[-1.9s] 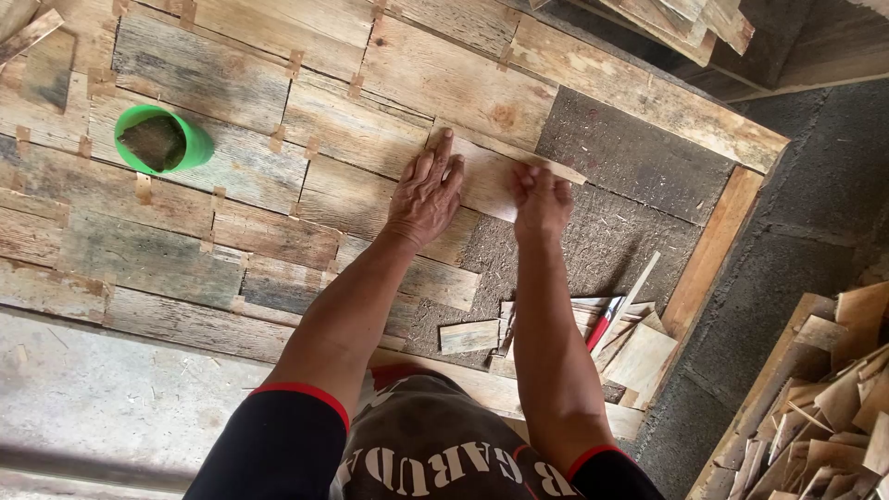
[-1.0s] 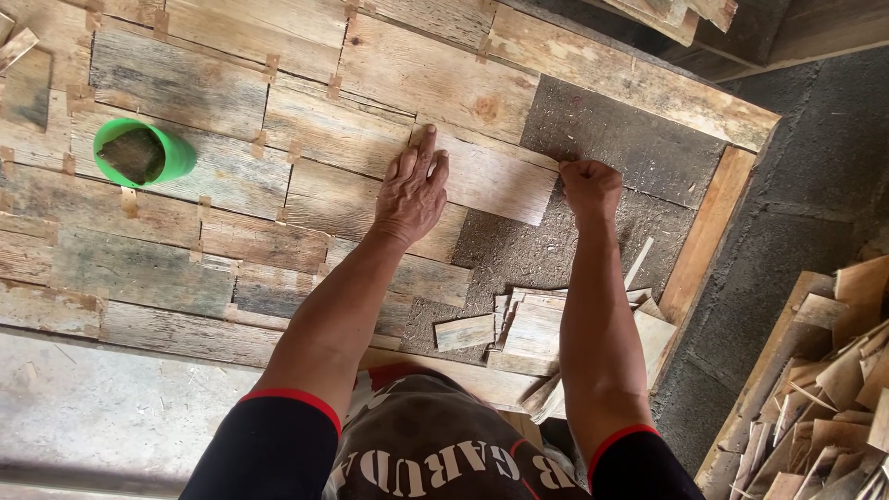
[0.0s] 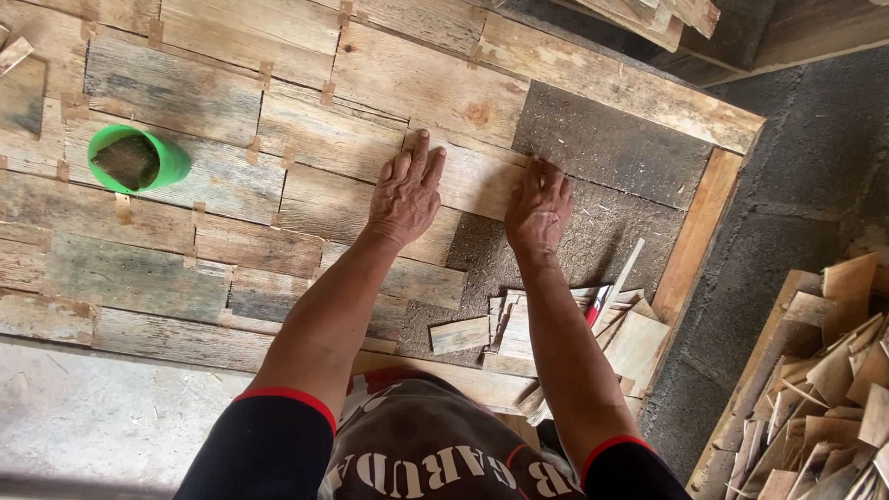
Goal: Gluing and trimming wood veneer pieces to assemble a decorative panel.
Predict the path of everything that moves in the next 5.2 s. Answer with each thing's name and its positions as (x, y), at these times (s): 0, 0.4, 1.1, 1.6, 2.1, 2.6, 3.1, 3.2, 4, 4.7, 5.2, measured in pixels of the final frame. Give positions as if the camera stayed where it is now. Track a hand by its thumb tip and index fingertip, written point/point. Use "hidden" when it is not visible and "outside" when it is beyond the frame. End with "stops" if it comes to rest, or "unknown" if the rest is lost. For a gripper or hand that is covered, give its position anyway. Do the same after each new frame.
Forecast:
narrow veneer strip: (482, 146) (481, 144) (476, 144) (475, 141) (474, 144) (480, 143) (483, 146) (485, 146) (478, 141) (415, 121) (407, 123)
red utility knife: (596, 308) (596, 308) (596, 308) (596, 308) (596, 308) (596, 308) (606, 320) (609, 322) (593, 305) (423, 111) (414, 107)
left hand: (434, 193)/(438, 147) (434, 191)/(437, 146) (430, 189)/(432, 144) (438, 182)/(434, 137) (468, 179)/(454, 135) (468, 178)/(456, 133) (471, 180)/(459, 135) (472, 179)/(461, 133) (466, 175)/(451, 131) (458, 178)/(440, 132) (458, 177)/(439, 133)
right hand: (522, 183)/(539, 155) (511, 199)/(525, 154) (497, 209)/(506, 149) (506, 203)/(505, 148) (499, 203)/(504, 149) (561, 243)/(564, 217) (582, 326)/(600, 323) (586, 324)/(601, 324) (598, 303)/(595, 291) (479, 128)/(448, 113) (464, 124)/(437, 112)

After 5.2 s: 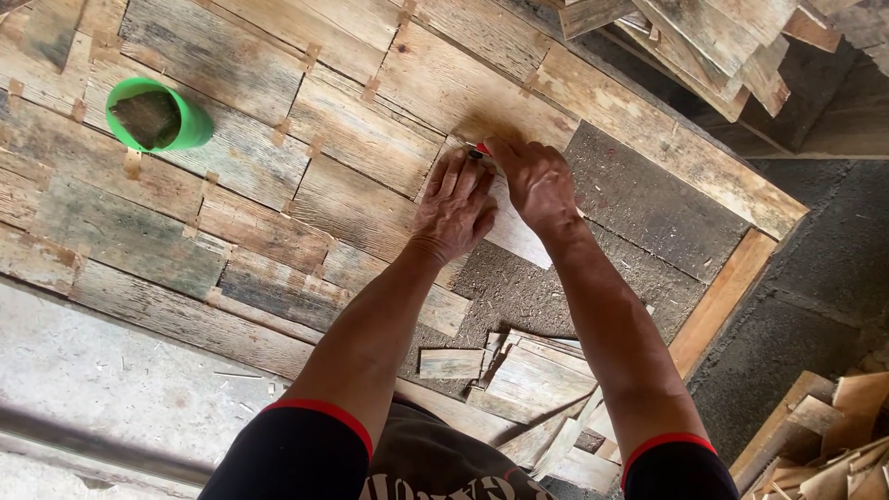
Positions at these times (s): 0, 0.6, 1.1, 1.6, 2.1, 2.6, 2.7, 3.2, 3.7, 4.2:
narrow veneer strip: (460, 144) (460, 145) (456, 147) (455, 148) (462, 149) (476, 157) (478, 157) (502, 167) (488, 162) (447, 139)
red utility knife: (482, 149) (475, 151) (474, 152) (475, 153) (485, 156) (500, 164) (501, 164) (511, 152) (472, 142) (465, 143)
left hand: (496, 211)/(490, 162) (495, 211)/(487, 167) (490, 207)/(485, 160) (488, 207)/(486, 165) (486, 206)/(484, 165) (485, 205)/(483, 160) stops
right hand: (516, 159)/(492, 139) (503, 170)/(491, 139) (507, 170)/(494, 146) (516, 177)/(493, 145) (523, 183)/(502, 150) (539, 174)/(522, 162) (542, 175)/(521, 160) (550, 154)/(524, 137) (524, 162)/(481, 127) (526, 180)/(483, 128)

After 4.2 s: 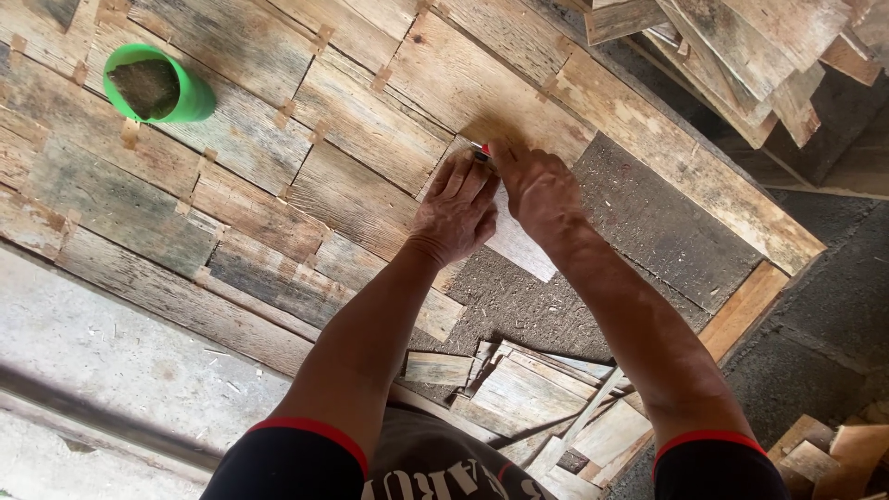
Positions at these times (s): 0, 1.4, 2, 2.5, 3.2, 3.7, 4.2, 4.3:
narrow veneer strip: (465, 144) (486, 167) (506, 179) (509, 184) (518, 188) (512, 184) (562, 225) (565, 228)
red utility knife: (483, 150) (510, 177) (524, 182) (538, 195) (571, 212) (631, 250) stops
right hand: (542, 193)/(502, 136) (554, 199)/(527, 171) (561, 197)/(537, 177) (580, 211)/(559, 193) (597, 221)/(574, 211) (567, 196)/(567, 200) (496, 154)/(495, 162) (505, 155)/(498, 165)

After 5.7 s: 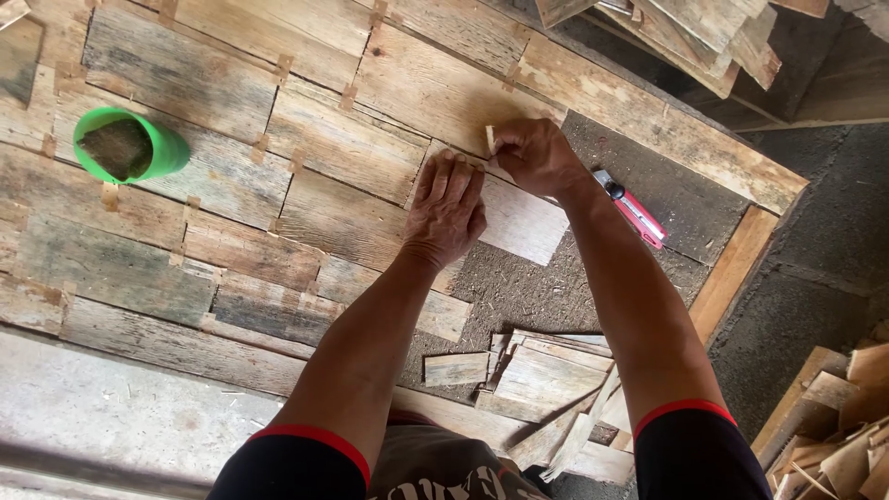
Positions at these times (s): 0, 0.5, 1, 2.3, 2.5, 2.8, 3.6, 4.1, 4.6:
pale rectangular veneer piece: (499, 210) (492, 213) (495, 214) (489, 209) (487, 204) (478, 189) (478, 194) (496, 187) (496, 187)
narrow veneer strip: (500, 174) (490, 169) (501, 179) (497, 174) (497, 173) (495, 165) (496, 161) (514, 155) (514, 155)
thin veneer sliver: (490, 139) (511, 167) hidden (666, 290) stops
left hand: (481, 206)/(477, 163) (479, 208)/(477, 159) (476, 211)/(474, 163) (482, 207)/(477, 159) (485, 220)/(478, 168) (480, 257)/(468, 199) (474, 273)/(459, 209) (474, 276)/(460, 210) (449, 314)/(428, 238)
right hand: (498, 154)/(500, 164) (514, 164)/(505, 169) (657, 254)/(652, 256) (498, 212)/(533, 175) (499, 209)/(531, 173) (502, 206)/(534, 170) (513, 211)/(551, 173) (548, 355)/(587, 334) (604, 377)/(631, 375)

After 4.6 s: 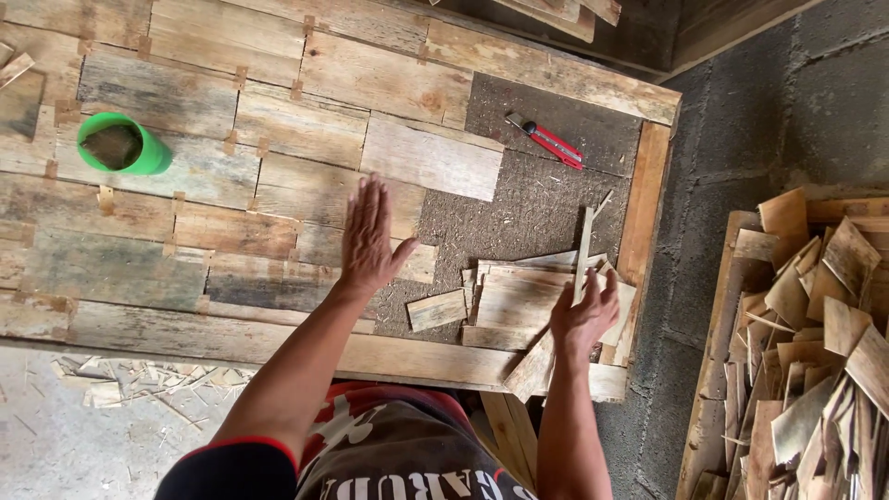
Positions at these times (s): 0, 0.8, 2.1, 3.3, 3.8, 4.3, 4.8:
thin veneer sliver: (603, 203) (602, 177) hidden hidden hidden hidden hidden
small piece of brown paper tape: hidden hidden hidden hidden hidden (54, 218) (57, 245)
left hand: (415, 239)/(380, 183) (290, 403)/(232, 380) (296, 406)/(305, 418) outside outside (70, 231)/(49, 205) (41, 238)/(49, 230)
right hand: (573, 281)/(593, 270) (599, 191)/(599, 191) (604, 222)/(615, 229) (170, 422)/(170, 401) (217, 392)/(224, 372) (183, 377)/(192, 359) (172, 327)/(179, 319)

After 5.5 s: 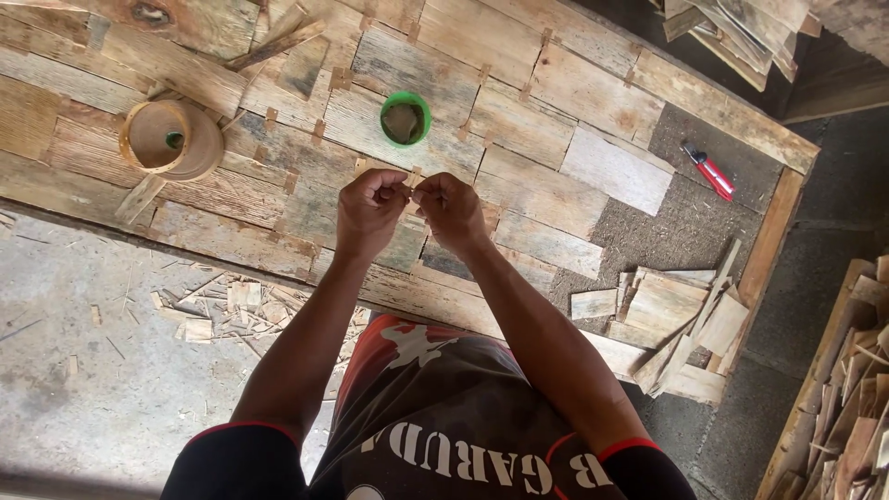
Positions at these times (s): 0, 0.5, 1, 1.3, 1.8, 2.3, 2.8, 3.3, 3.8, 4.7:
small piece of brown paper tape: (413, 182) (412, 161) (399, 135) (407, 134) (412, 140) (400, 127) (401, 135) (520, 170) (616, 142) (595, 124)
left hand: (407, 190)/(409, 179) (409, 158)/(402, 143) (398, 132)/(368, 109) (404, 135)/(353, 121) (393, 129)/(381, 112) (394, 125)/(387, 110) (392, 129)/(394, 124) (517, 168)/(516, 163) (594, 173)/(594, 148) (601, 159)/(602, 121)
right hand: (416, 193)/(419, 194) (419, 161)/(421, 160) (414, 139)/(427, 125) (416, 141)/(428, 126) (422, 140)/(436, 124) (433, 155)/(410, 123) (438, 165)/(425, 126) (529, 165)/(528, 165) (630, 131)/(625, 136) (594, 122)/(598, 122)

